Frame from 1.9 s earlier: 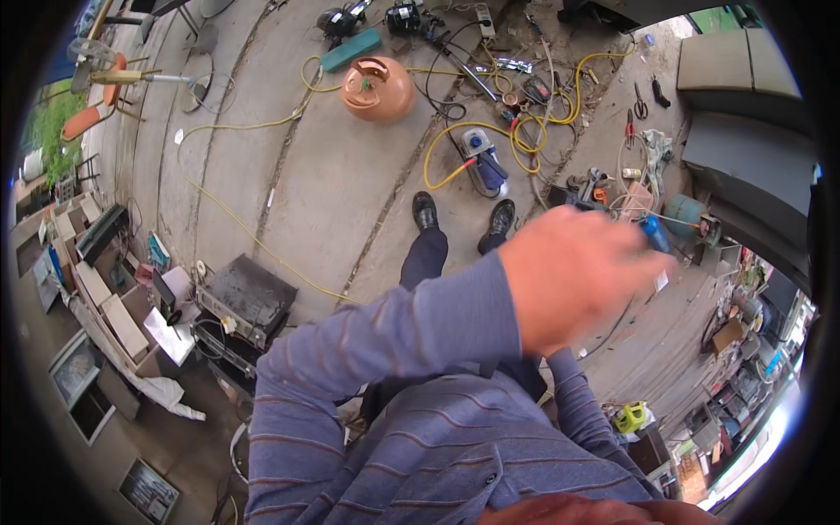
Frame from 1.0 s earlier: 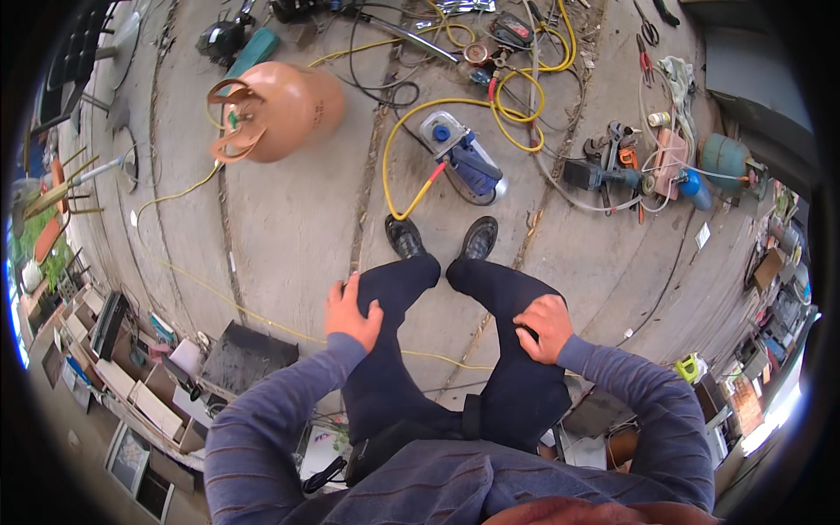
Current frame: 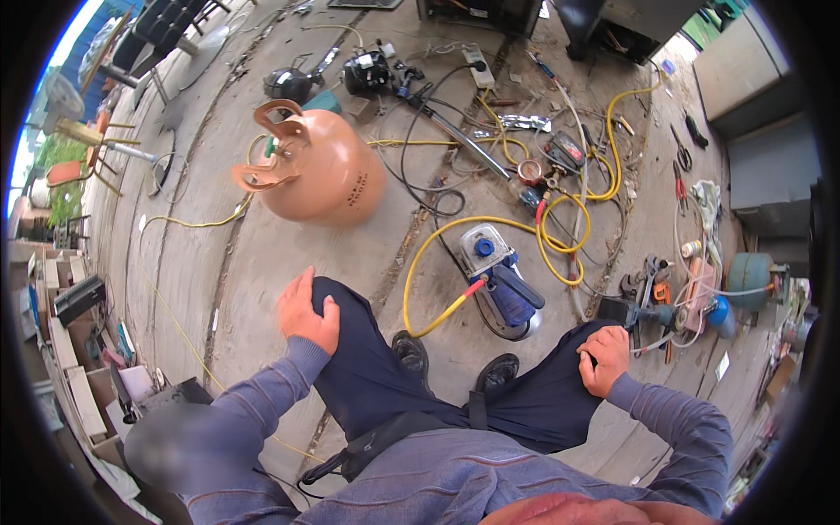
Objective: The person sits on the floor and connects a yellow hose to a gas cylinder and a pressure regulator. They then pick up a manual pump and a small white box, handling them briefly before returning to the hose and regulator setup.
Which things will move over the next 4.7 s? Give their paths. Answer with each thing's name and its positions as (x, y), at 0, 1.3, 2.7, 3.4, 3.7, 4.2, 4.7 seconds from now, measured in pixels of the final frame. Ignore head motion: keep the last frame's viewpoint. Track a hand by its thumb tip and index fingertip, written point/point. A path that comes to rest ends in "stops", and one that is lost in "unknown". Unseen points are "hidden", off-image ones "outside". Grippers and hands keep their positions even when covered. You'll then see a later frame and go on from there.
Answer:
red-dial brass pressure gauge: (534, 175) (534, 175) (534, 175) (534, 175) (537, 181) (579, 188) (579, 188)
yellow hose with red ends: (472, 219) (472, 219) (472, 219) (472, 219) (478, 219) (550, 234) (544, 237)
left hand: (327, 302)/(308, 270) (348, 270)/(334, 247) (340, 272)/(327, 250) (341, 299)/(330, 272) (331, 302)/(314, 277) (576, 189)/(556, 169) (581, 157)/(581, 129)
right hand: (586, 356)/(586, 352) (589, 354)/(591, 354) (594, 348)/(596, 349) (556, 192)/(575, 180) (553, 195)/(560, 201) (594, 225)/(595, 215) (567, 215)/(600, 178)

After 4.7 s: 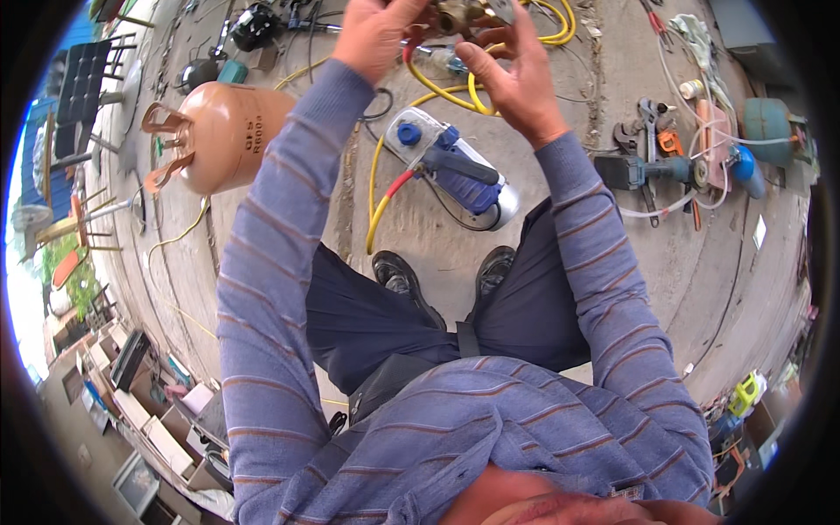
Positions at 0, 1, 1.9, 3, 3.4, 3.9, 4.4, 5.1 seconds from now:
red-dial brass pressure gauge: (444, 10) (483, 47) (483, 41) (544, 96) stops
yellow hose with red ends: (440, 92) (455, 93) (461, 91) (434, 96) (441, 92) stops
left hand: outside (495, 36)/(486, 17) (493, 39)/(485, 27) (408, 176)/(408, 170) (410, 167)/(416, 181) (416, 159)/(413, 177) (415, 170)/(405, 184) (419, 169)/(416, 170)
right hand: (455, 52)/outside (516, 70)/(520, 56) (519, 64)/(521, 58) (557, 102)/(561, 120) (469, 227)/(474, 230) (487, 215)/(495, 209) (477, 211)/(483, 215) (482, 179)/(498, 167)

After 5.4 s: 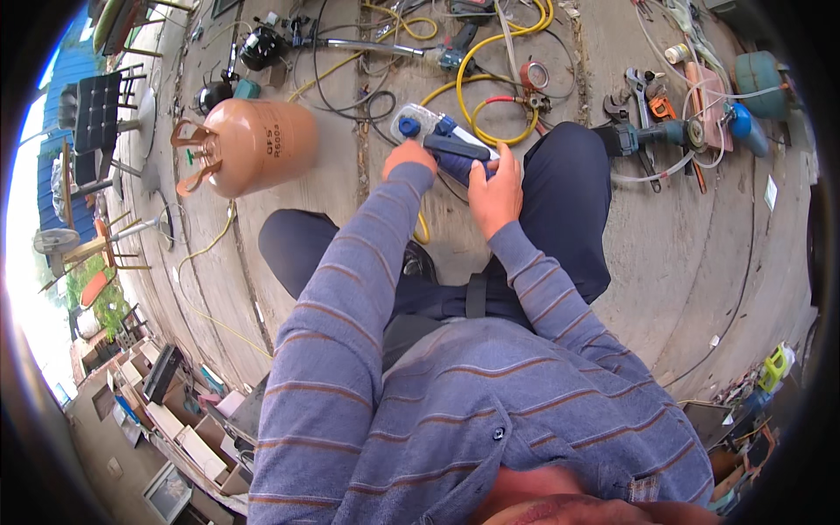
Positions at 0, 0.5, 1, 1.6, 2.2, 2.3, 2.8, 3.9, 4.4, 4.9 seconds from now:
yellow hose with red ends: (449, 85) (437, 89) (431, 92) (431, 90) (439, 86) (441, 86) (443, 85) (351, 218) (322, 188) (322, 181)
left hand: (428, 154)/(415, 153) (428, 153)/(420, 149) (429, 149)/(425, 150) (436, 156)/(429, 145) (444, 159)/(428, 150) (437, 159)/(429, 150) (437, 159)/(430, 150) (285, 138)/(280, 126) (206, 154)/(204, 131) (218, 149)/(207, 135)
right hand: (477, 163)/(500, 143) (459, 185)/(467, 171) (421, 191)/(413, 193) (422, 191)/(433, 196) (428, 185)/(441, 181) (430, 185)/(443, 180) (429, 183)/(442, 171) (279, 144)/(275, 127) (221, 141)/(223, 134) (219, 143)/(226, 143)

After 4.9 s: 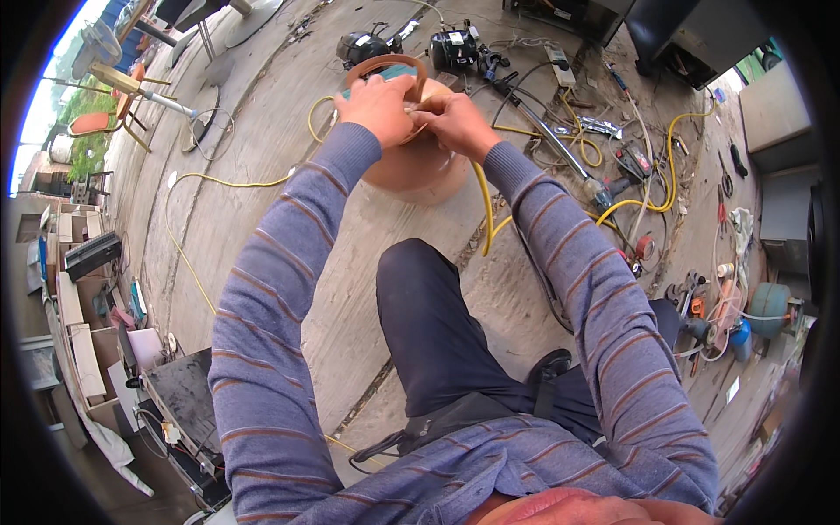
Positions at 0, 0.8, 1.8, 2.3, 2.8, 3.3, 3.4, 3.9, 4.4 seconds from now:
yellow hose with red ends: (491, 239) (491, 242) (560, 211) (573, 219) (571, 228) (506, 239) (502, 245) (497, 240) (559, 217)
left hand: (408, 117)/(402, 90) (406, 117)/(400, 112) (401, 116)/(400, 102) unknown
right hand: (409, 111)/(409, 117) (433, 123)/(429, 122) (403, 110)/(410, 103) (426, 132)/(431, 136) (450, 131)/(451, 119) (462, 161)/(459, 149) (464, 164)/(460, 152) (463, 163)/(459, 151) (446, 167)/(443, 157)

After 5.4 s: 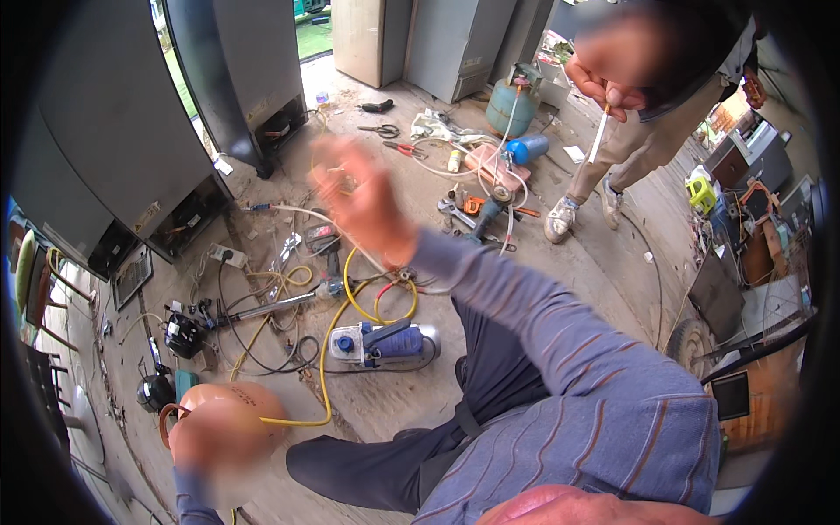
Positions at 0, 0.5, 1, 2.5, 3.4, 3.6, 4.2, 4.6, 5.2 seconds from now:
yellow hose with red ends: (324, 381) (334, 362) (318, 346) (330, 398) (328, 357) stops
left hand: (205, 428)/(200, 432) (207, 425)/(200, 422) (207, 428)/(200, 421) (208, 419)/(202, 418) (208, 429)/(194, 409) (202, 429)/(188, 412) (201, 434)/(190, 415) (192, 422)/(180, 402) (175, 411)/(165, 389)
right hand: (316, 186)/(316, 160) (636, 28)/(671, 11) (440, 258)/(438, 246) (216, 412)/(223, 402) (462, 279)/(464, 278) (458, 272)/(460, 273) (465, 269)/(466, 270) (558, 227)/(566, 222) (671, 307)/(684, 302)

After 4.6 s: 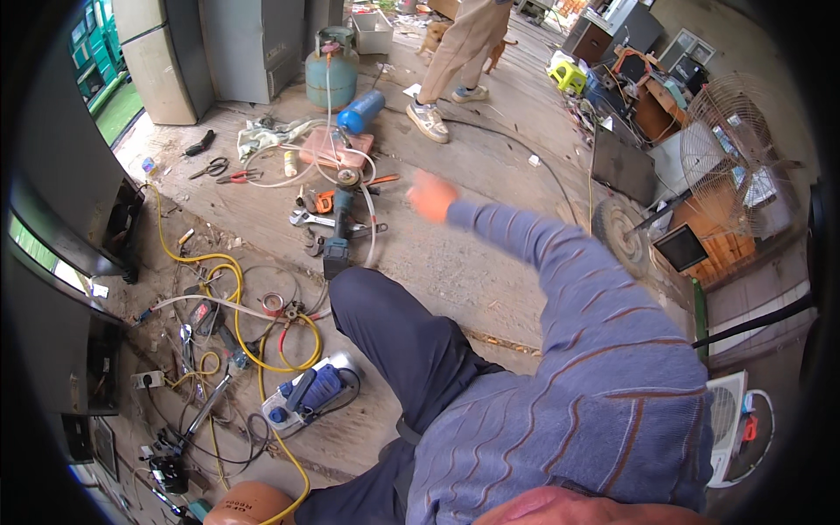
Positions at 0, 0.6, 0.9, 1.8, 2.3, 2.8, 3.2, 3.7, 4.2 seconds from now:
right hand: (411, 194)/(418, 183) (575, 209)/(586, 198) (542, 294)/(550, 281) (378, 347)/(372, 343) (363, 338)/(361, 335) (362, 347)/(359, 344) (361, 341)/(359, 340) (359, 330)/(356, 327) (357, 330)/(355, 326)

